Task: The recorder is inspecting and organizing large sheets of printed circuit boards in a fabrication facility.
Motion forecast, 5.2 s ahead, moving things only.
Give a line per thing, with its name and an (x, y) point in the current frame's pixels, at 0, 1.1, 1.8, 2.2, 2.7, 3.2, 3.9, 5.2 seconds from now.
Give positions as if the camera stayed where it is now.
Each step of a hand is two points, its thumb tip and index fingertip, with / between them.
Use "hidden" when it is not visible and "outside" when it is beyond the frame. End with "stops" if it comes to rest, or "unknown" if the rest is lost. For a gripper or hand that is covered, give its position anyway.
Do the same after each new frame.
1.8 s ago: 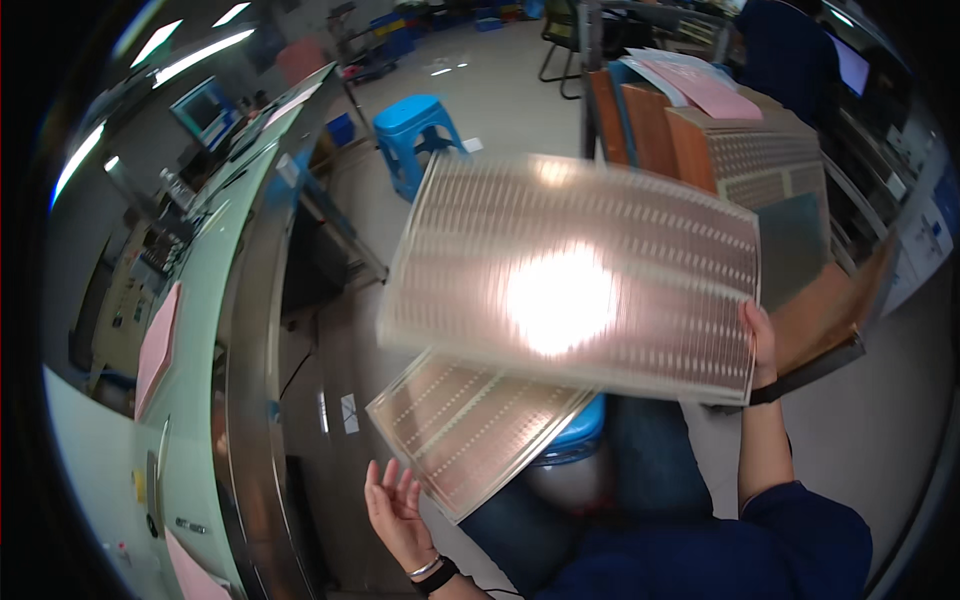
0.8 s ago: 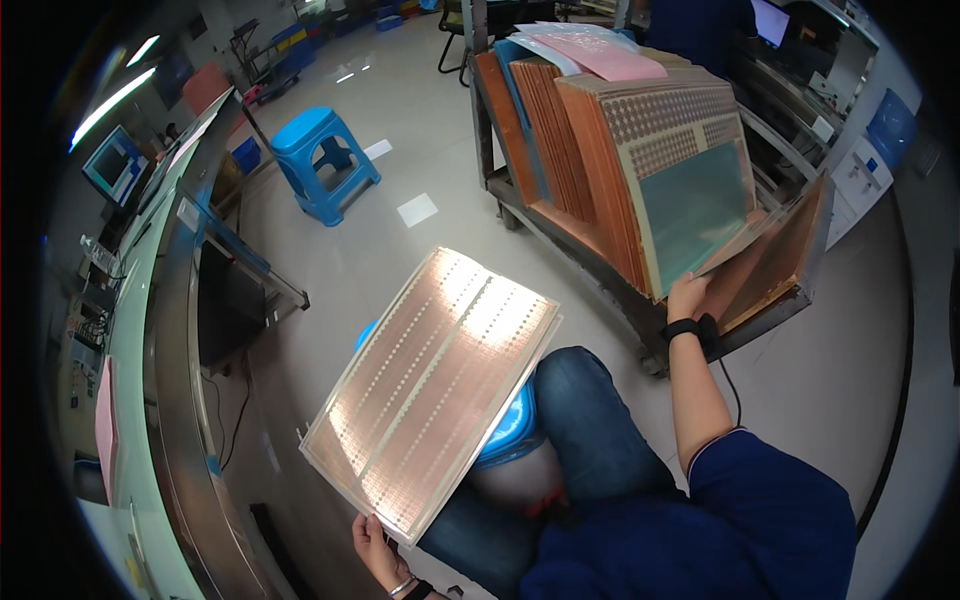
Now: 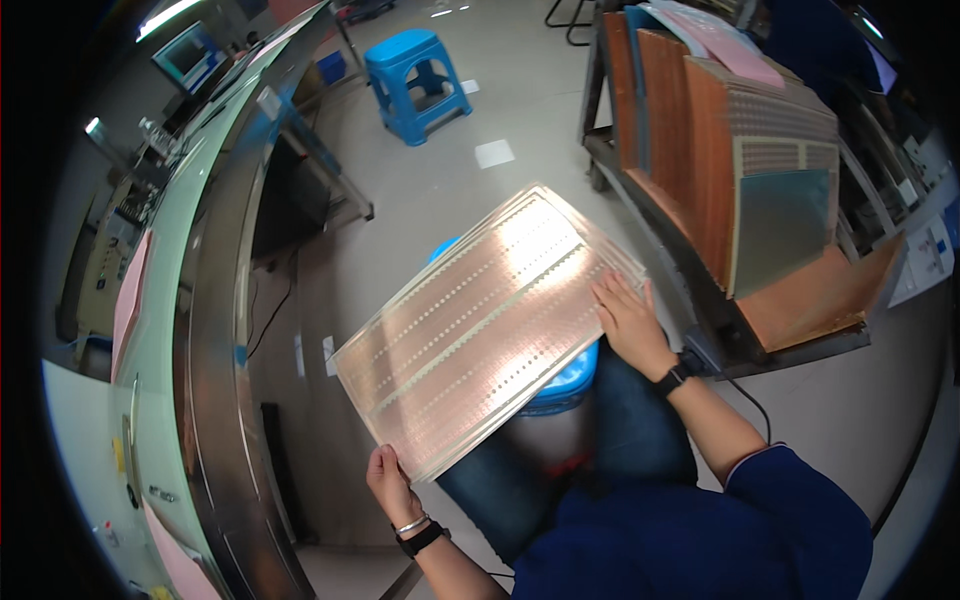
copper circuit board sheet: (487, 327) (497, 344) (516, 342) (518, 341) (406, 292) (414, 329) (421, 343) (454, 258)
left hand: (387, 448)/(396, 447) (386, 468)/(393, 445) (390, 471)/(394, 450) (393, 472)/(396, 451) (419, 439)/(406, 398) (378, 441)/(372, 410) (370, 444)/(366, 413) (442, 463)/(413, 420)
right hand: (606, 308)/(601, 286) (689, 262)/(678, 251) (703, 261)/(684, 251) (706, 265)/(688, 255) (598, 356)/(577, 338) (594, 400)/(562, 381) (587, 419)/(554, 391) (637, 394)/(594, 351)

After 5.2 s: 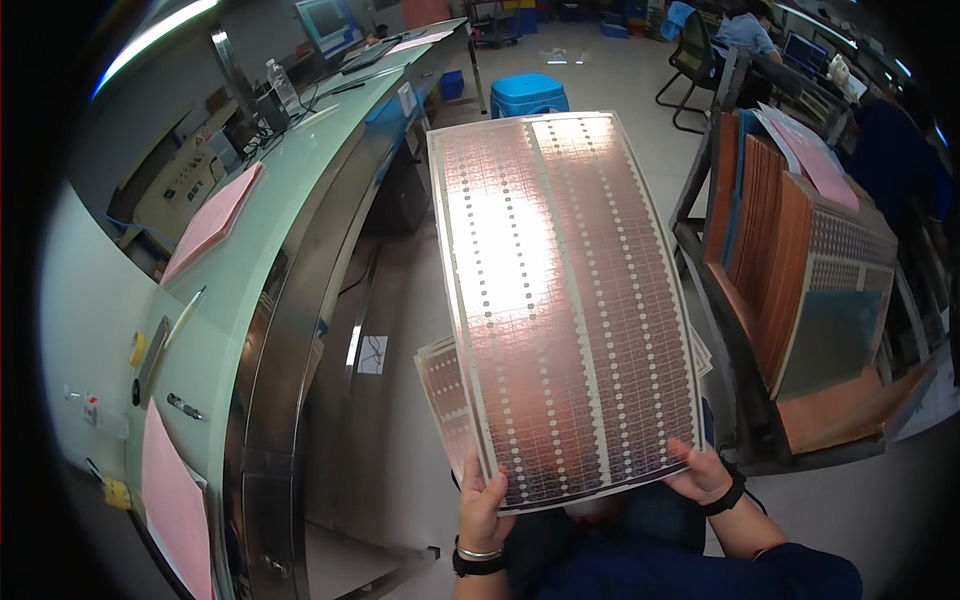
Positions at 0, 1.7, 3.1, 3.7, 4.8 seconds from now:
copper circuit board sheet: (567, 300) (627, 403) (881, 411) stops
copper circuit board sheet: (444, 397) (444, 397) (444, 397) (552, 368) (562, 351)
left hand: (501, 475)/(481, 431) (404, 457)/(429, 443) (432, 444)/(428, 432) (428, 444)/(422, 428) (371, 440)/(388, 404)
right hand: (688, 454)/(658, 412) (760, 371)/(730, 365) (780, 363)/(793, 343) (691, 368)/(688, 347) (712, 369)/(698, 356)

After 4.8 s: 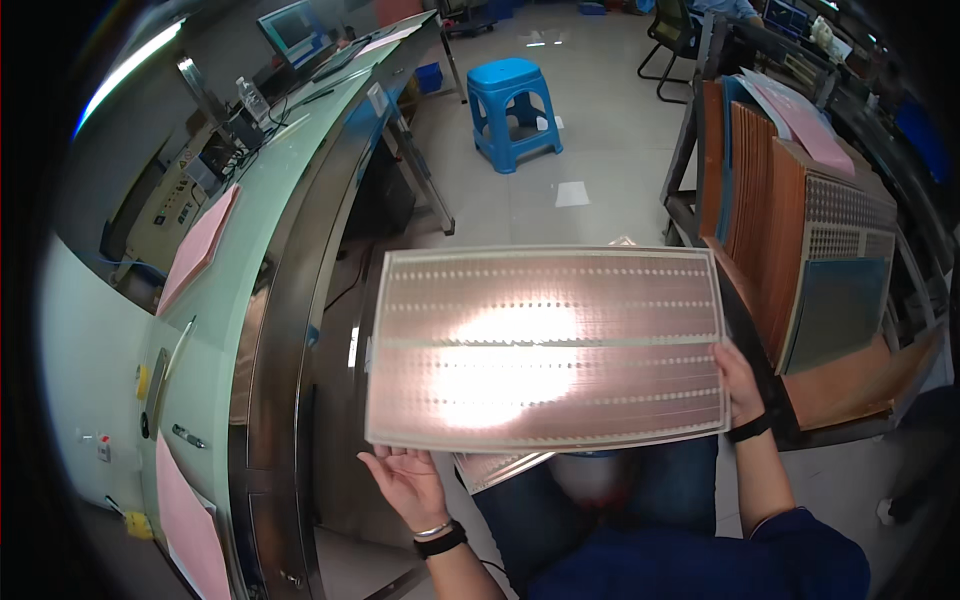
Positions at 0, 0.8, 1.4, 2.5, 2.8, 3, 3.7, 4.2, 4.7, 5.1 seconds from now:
copper circuit board sheet: (547, 348) (492, 324) (517, 315) (577, 358) (614, 289) (599, 313) (641, 352) (620, 344) (601, 346) (615, 386)
left hand: (369, 450)/(383, 413) (465, 446)/(440, 415) (472, 426)/(449, 394) (441, 430)/(460, 390) (458, 465)/(475, 426) (482, 453)/(480, 425) (411, 466)/(433, 443) (405, 472)/(419, 447) (402, 476)/(410, 453) (399, 472)/(409, 454)
right hand: (711, 350)/(695, 337) (626, 476)/(611, 481) (626, 465)/(608, 467) (662, 399)/(642, 377) (640, 395)/(623, 370) (659, 392)/(646, 360) (783, 336)/(768, 300) (764, 349)/(755, 315) (761, 356)/(753, 319) (757, 357)/(725, 348)

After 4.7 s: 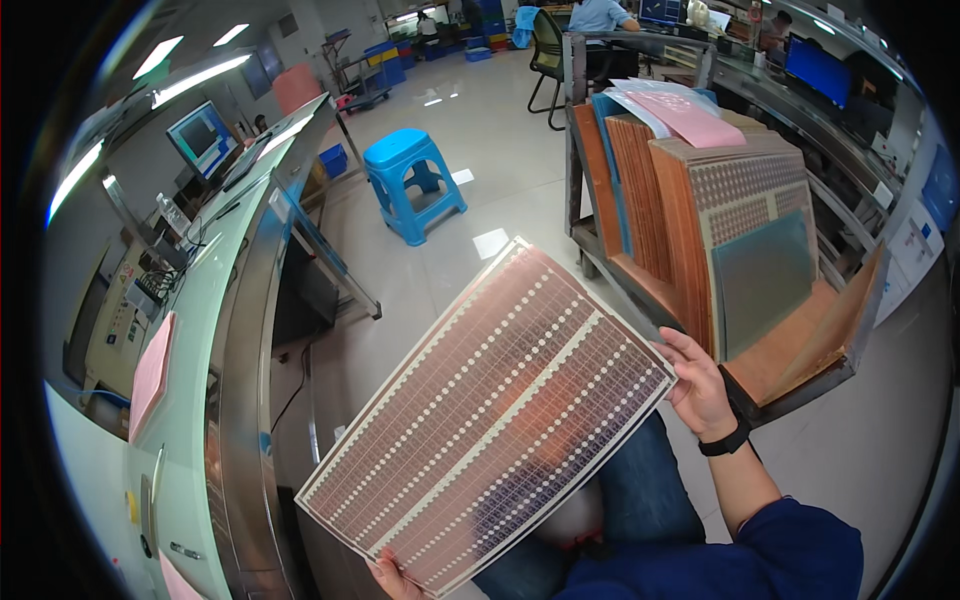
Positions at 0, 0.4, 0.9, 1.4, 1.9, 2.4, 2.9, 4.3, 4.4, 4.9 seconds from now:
copper circuit board sheet: (487, 415) (515, 445) (671, 210) (820, 307) (828, 334) stops
copper circuit board sheet: (550, 367) (550, 367) (550, 367) (550, 367) (550, 367) (458, 434) (431, 453) (524, 422) stops
left hand: (377, 556)/(380, 535) (374, 554)/(380, 535) (362, 548)/(361, 525) (374, 547)/(371, 531) (411, 527)/(400, 519) (390, 539)/(383, 530) (438, 546)/(392, 523) (397, 551)/(402, 538) stops
right hand: (679, 364)/(662, 331) (677, 366)/(644, 366) (767, 317)/(755, 298) (767, 336)/(784, 330) (674, 336)/(669, 315) (620, 369)/(611, 351) (627, 355)/(618, 337) (659, 362)/(636, 367) (661, 366)/(640, 368) (659, 349)/(640, 357)

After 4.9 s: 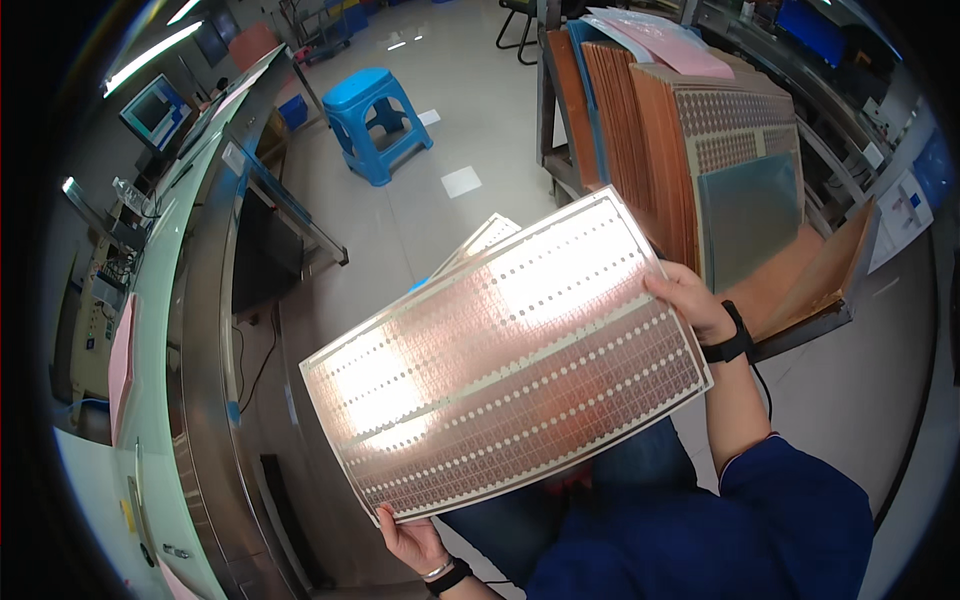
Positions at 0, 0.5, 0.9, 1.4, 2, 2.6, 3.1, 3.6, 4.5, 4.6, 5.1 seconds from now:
copper circuit board sheet: (507, 364) (478, 385) (474, 385) (785, 133) (806, 262) (828, 278) stops
copper circuit board sheet: (480, 240) (480, 240) (480, 240) (480, 240) (480, 240) (440, 368) (482, 384) (486, 384) (525, 361) (525, 359) (507, 357)
left hand: (377, 514)/(378, 500) (383, 517)/(372, 493) (382, 507)/(358, 481) (386, 488)/(367, 482) (382, 487)/(379, 480) (371, 512)/(357, 490) (383, 512)/(367, 494) (381, 521)/(363, 490) (384, 510)/(389, 491) (383, 509)/(386, 489) (381, 512)/(376, 488)
right hand: (648, 279)/(626, 288) (655, 274)/(634, 268) (669, 279)/(658, 283) (786, 219)/(782, 199) (746, 267)/(772, 256) (604, 285)/(597, 257) (642, 272)/(629, 273) (642, 279)/(622, 270) (651, 259)/(614, 261) (647, 261)/(613, 260) (640, 284)/(616, 269)

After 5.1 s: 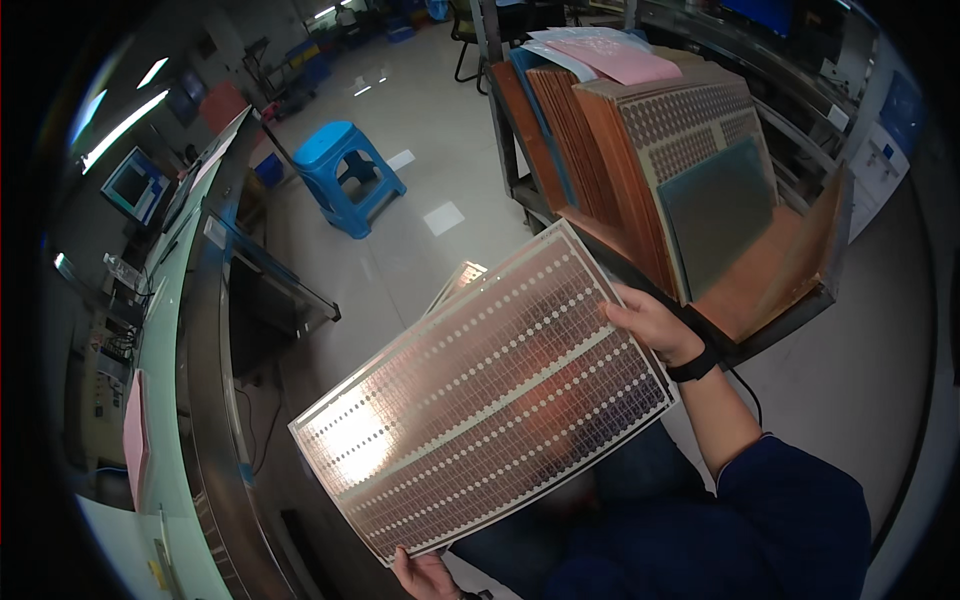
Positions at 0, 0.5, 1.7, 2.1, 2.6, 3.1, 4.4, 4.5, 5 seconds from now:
copper circuit board sheet: (487, 397) (590, 138) (802, 267) stops
copper circuit board sheet: (458, 282) (458, 282) (458, 282) (465, 402) (464, 416) (451, 407) (467, 395) (465, 396) (473, 387)
left hand: (396, 552)/(389, 530) (376, 547)/(361, 518) (418, 523)/(419, 518) (418, 519)/(419, 515) (396, 560)/(391, 543) (405, 560)/(384, 541) (428, 548)/(398, 530) (427, 551)/(396, 531) (430, 543)/(397, 523)
right hand: (605, 308)/(582, 296) (744, 235)/(730, 213) (590, 304)/(582, 287) (597, 298)/(586, 283) (579, 337)/(558, 326) (592, 334)/(565, 318) (631, 293)/(614, 276) stops

